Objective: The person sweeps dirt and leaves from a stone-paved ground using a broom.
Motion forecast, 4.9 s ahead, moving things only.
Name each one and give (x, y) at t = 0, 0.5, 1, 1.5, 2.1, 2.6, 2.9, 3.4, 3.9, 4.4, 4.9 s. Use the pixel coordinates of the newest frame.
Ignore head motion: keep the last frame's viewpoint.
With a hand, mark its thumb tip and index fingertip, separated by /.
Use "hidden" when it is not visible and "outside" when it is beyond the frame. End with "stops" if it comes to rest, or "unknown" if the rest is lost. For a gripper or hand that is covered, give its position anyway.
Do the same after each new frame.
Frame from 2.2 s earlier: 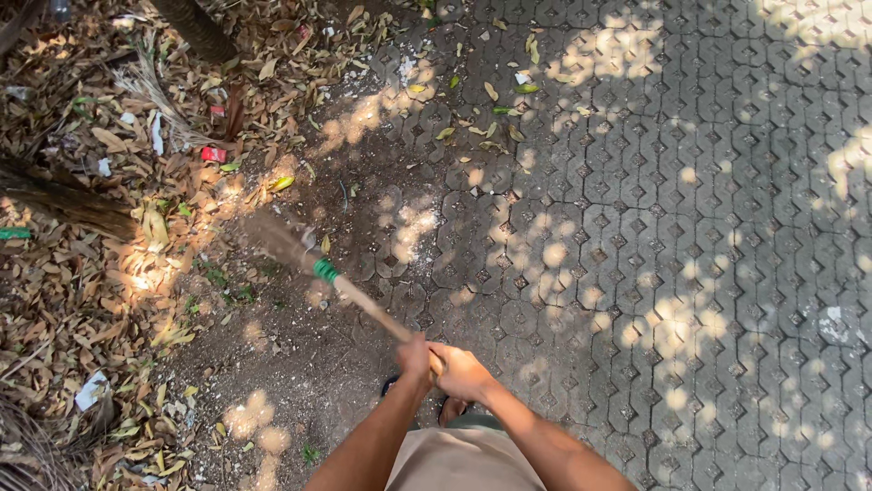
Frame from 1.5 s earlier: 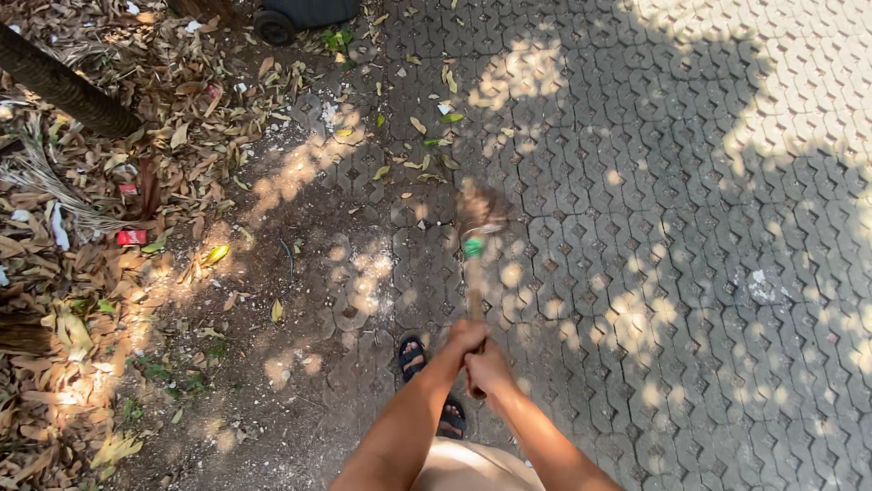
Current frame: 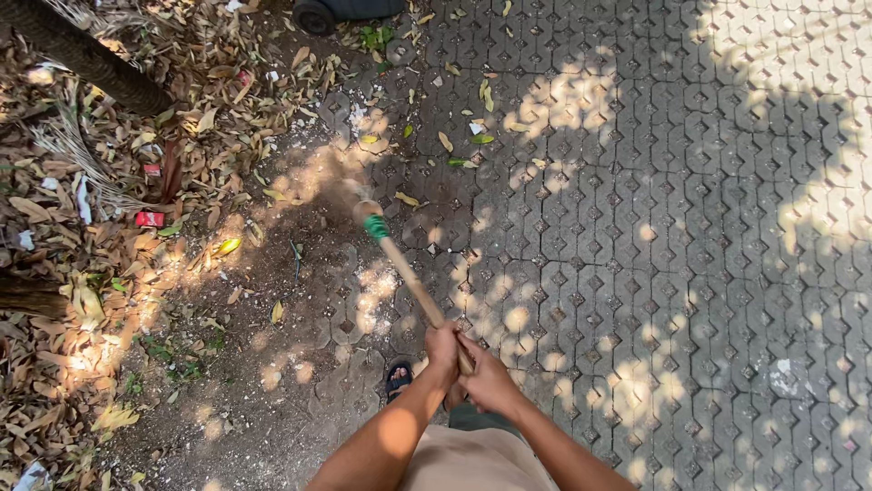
wooden-handled broom with green binding: (390, 248) (366, 287) (372, 276) (174, 385) (244, 378) (232, 419) (116, 485) (223, 340) (503, 192) (536, 195) (554, 171)
left hand: (454, 321)/(458, 325) (428, 331)/(431, 334) (407, 332)/(409, 339) (269, 401)/(278, 400) (292, 398)/(295, 400) (270, 431)/(279, 437) (191, 481)/(207, 474) (281, 359)/(309, 368) (512, 269)/(512, 278) (534, 261)/(535, 274) (565, 245)/(561, 251)
right hand: (463, 376)/(461, 330) (454, 393)/(441, 351) (386, 388)/(385, 356) (263, 470)/(251, 432) (257, 489)/(261, 455) outside outside (316, 452)/(317, 430) (492, 317)/(497, 299) (575, 292)/(571, 270) (546, 265)/(551, 255)

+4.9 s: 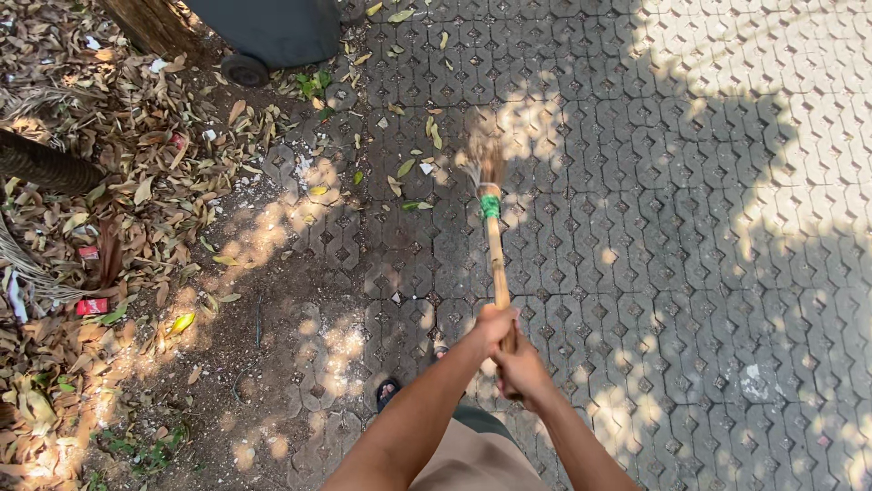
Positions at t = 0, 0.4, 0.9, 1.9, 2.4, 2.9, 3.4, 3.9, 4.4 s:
wooden-handled broom with green binding: (495, 239) (363, 283) (419, 239) (525, 210) (391, 218) (385, 237) (409, 256) (260, 304) (286, 290)
left hand: (517, 308)/(514, 314) (415, 328)/(419, 337) (447, 303)/(446, 312) (500, 285)/(502, 291) (455, 283)/(456, 290) (429, 285)/(438, 293) (434, 311)/(436, 321) (335, 358)/(337, 365) (313, 342)/(326, 347)
right hand: (493, 352)/(499, 334) (424, 370)/(416, 362) (430, 350)/(427, 342) (507, 301)/(509, 298) (465, 335)/(456, 294) (437, 314)/(429, 291) (410, 373)/(411, 352) (341, 438)/(332, 399) (312, 366)/(313, 362)

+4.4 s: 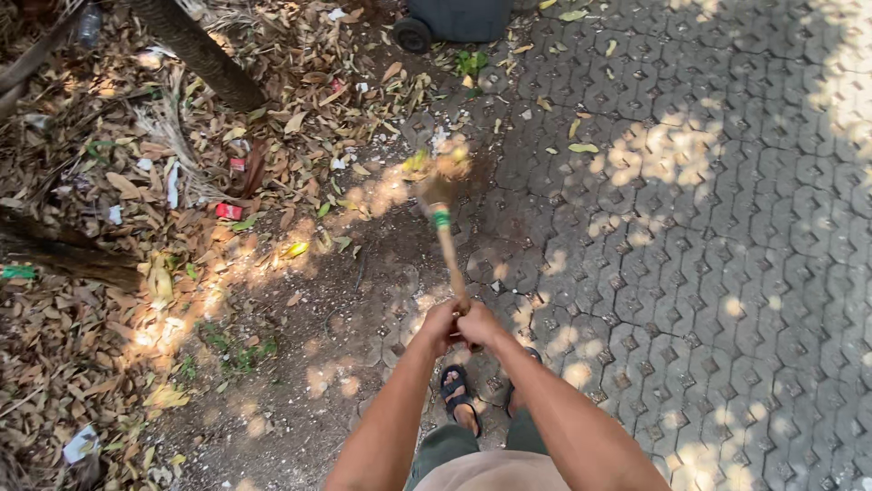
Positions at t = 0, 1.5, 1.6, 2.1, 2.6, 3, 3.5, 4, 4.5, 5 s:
wooden-handled broom with green binding: (447, 243) (441, 249) (436, 264) (398, 240) (293, 306) (283, 292) (230, 347) (105, 375) (220, 371) (68, 419)
left hand: (458, 299)/(465, 308) (459, 315)/(463, 327) (454, 320)/(458, 334) (448, 306)/(450, 313) (350, 356)/(355, 362) (323, 346)/(324, 350) (259, 388)/(262, 391) (202, 392)/(204, 394) (241, 414)/(237, 420) (172, 428)/(175, 425)
right hand: (456, 320)/(454, 318) (438, 358)/(444, 337) (444, 362)/(447, 340) (454, 364)/(451, 317) (335, 409)/(329, 392) (284, 422)/(292, 416) (203, 466)/(205, 465) (209, 464)/(214, 441) outside outside/(189, 476)

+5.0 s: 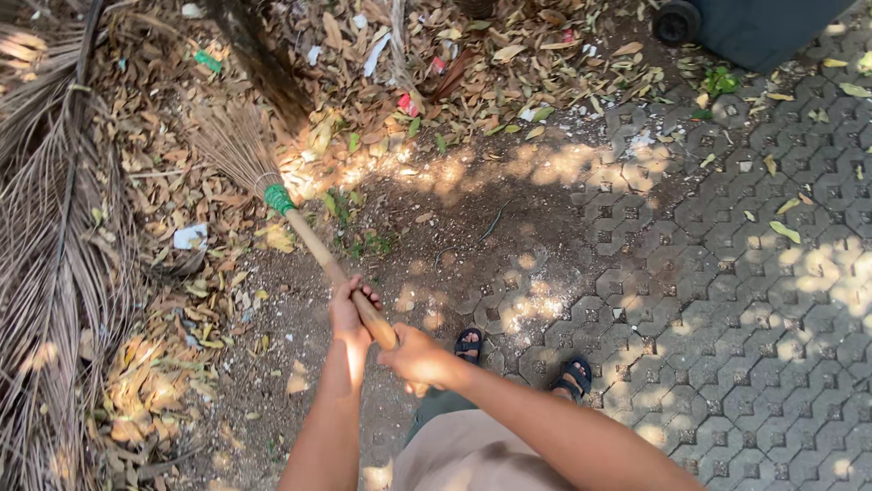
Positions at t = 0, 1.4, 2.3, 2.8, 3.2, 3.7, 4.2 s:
wooden-handled broom with green binding: (302, 229) (421, 229) (556, 170) (505, 135) (527, 89) (691, 91) (553, 87)
left hand: (356, 284)/(359, 282) (458, 231)/(468, 236) (563, 253)/(559, 259) (526, 202)/(530, 208) (557, 167)/(564, 169) (684, 171)/(674, 177) (560, 156)/(560, 164)
right hand: (383, 359)/(386, 341) (482, 268)/(490, 254) (547, 293)/(554, 267) (535, 220)/(529, 215) (604, 199)/(591, 168) (664, 199)/(669, 184) (567, 165)/(562, 163)

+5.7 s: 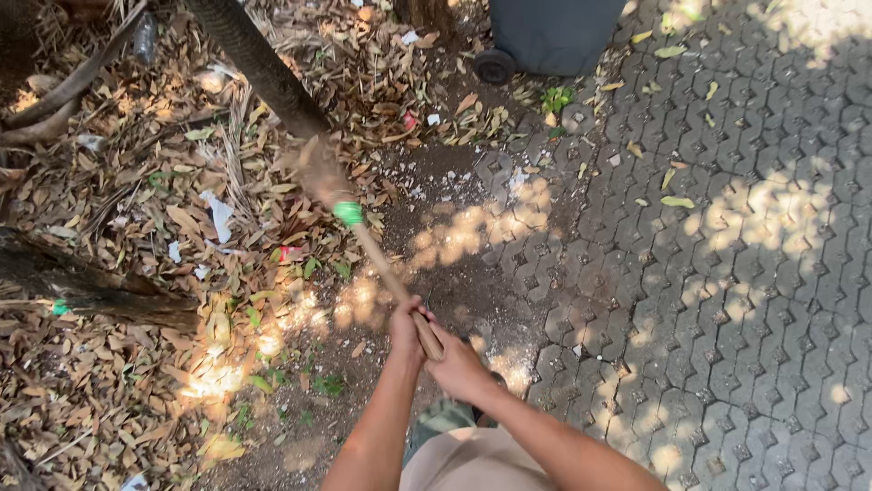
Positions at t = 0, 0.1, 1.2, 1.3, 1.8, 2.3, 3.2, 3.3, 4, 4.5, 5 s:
wooden-handled broom with green binding: (365, 239) (410, 245) (368, 278) (385, 280) (348, 295) (225, 304) (264, 310) (310, 306) (756, 334) (720, 279) (734, 220)
left hand: (416, 299)/(417, 307) (439, 306)/(438, 312) (409, 345)/(407, 349) (415, 346)/(414, 352) (375, 337)/(374, 341) (303, 339)/(308, 344) (351, 342)/(359, 348) (388, 339)/(393, 344) (687, 387)/(688, 391) (662, 335)/(659, 338) (670, 284)/(678, 298)
right hand: (432, 359)/(430, 317) (432, 369)/(436, 333) outside/(786, 454) (605, 449)/(611, 408) (344, 392)/(346, 374) (314, 426)/(309, 387) (382, 451)/(382, 420) (409, 450)/(413, 424) (734, 468)/(745, 433) (715, 353)/(706, 345) (769, 368)/(768, 334)

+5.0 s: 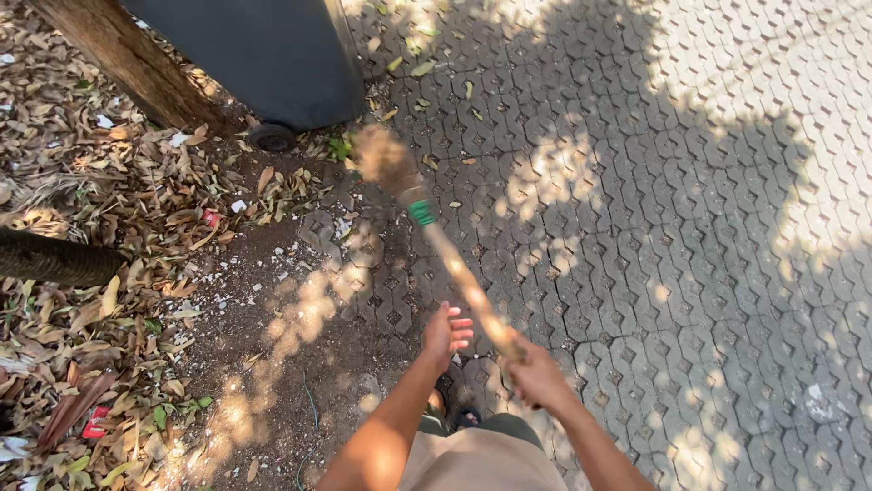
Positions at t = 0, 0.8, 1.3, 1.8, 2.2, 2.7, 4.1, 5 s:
wooden-handled broom with green binding: (441, 245) (469, 207) (408, 268) (498, 242) (431, 244) (422, 273) (486, 111) (494, 65)
left hand: (444, 305)/(460, 312) (447, 285)/(456, 289) (445, 294)/(450, 305) (532, 295)/(533, 302) (483, 293)/(479, 302) (468, 317)/(466, 324) (513, 180)/(519, 189) (510, 161)/(519, 168)
right hand: (507, 363)/(506, 328) (516, 302)/(520, 277) (491, 358)/(479, 330) (548, 371)/(547, 333) (512, 366)/(503, 331) (476, 363)/(465, 334) (561, 171)/(545, 156) (585, 88)/(571, 84)

